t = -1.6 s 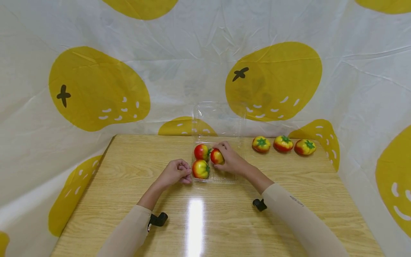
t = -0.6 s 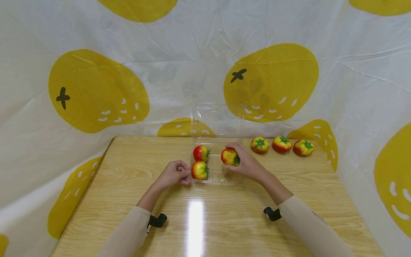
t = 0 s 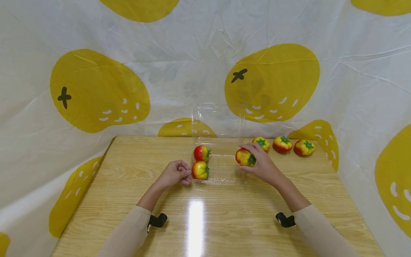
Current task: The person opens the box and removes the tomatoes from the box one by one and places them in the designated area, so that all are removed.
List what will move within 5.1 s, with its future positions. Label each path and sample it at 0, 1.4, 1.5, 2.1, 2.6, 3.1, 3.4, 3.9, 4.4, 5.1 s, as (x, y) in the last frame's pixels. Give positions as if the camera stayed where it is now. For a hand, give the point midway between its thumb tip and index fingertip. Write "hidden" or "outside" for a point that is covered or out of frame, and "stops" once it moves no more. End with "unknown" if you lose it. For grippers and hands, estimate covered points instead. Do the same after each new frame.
red and yellow tomato: (245, 157) (267, 162) stops
right hand: (243, 158) (269, 160) (269, 160) (267, 159) (267, 161) (267, 161) (267, 161) (267, 161) (268, 161) (273, 159)

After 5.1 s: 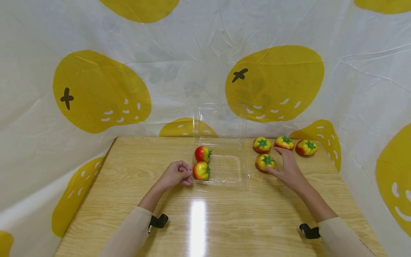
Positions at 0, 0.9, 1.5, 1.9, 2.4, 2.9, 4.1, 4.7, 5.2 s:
red and yellow tomato: (202, 171) (202, 171) (202, 171) (202, 171) (202, 171) (201, 171) (204, 170) (208, 171) (212, 171)
right hand: (275, 159) (240, 161) (223, 168) (212, 170) (206, 171) (202, 170) (202, 169) (207, 170) (210, 171)

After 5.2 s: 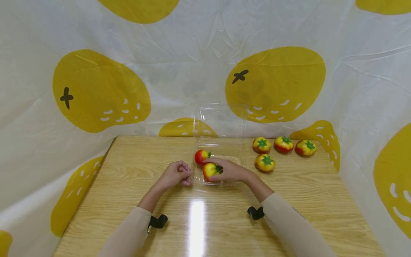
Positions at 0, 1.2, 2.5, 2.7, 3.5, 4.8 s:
red and yellow tomato: (212, 171) (222, 169) (265, 158) (272, 158) (288, 161) (287, 162)
right hand: (210, 171) (221, 169) (268, 156) (273, 156) (289, 159) (290, 160)

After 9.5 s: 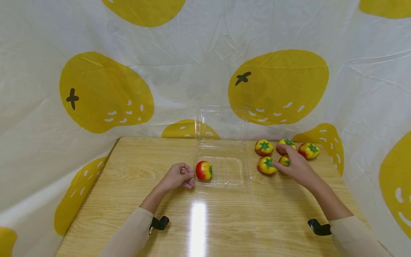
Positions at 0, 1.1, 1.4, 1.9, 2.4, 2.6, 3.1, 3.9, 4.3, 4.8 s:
red and yellow tomato: (204, 171) (204, 171) (204, 171) (204, 171) (205, 171) (205, 171) (205, 171) (213, 166) (222, 163) (240, 158)
right hand: (279, 154) (229, 164) (219, 165) (208, 169) (205, 169) (205, 169) (204, 169) (213, 166) (222, 163) (241, 158)

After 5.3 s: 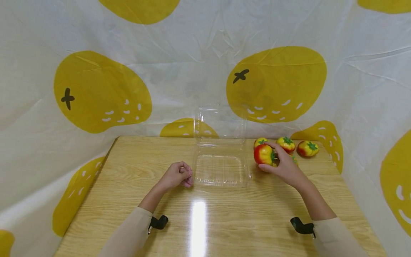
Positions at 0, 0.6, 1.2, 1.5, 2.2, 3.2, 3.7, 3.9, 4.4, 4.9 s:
red and yellow tomato: (265, 155) (290, 154) (312, 157) (316, 161) (314, 166) stops
right hand: (267, 154) (293, 152) (312, 153) (317, 157) (316, 163) (318, 163) (317, 163) (318, 163) (323, 165) (324, 161)

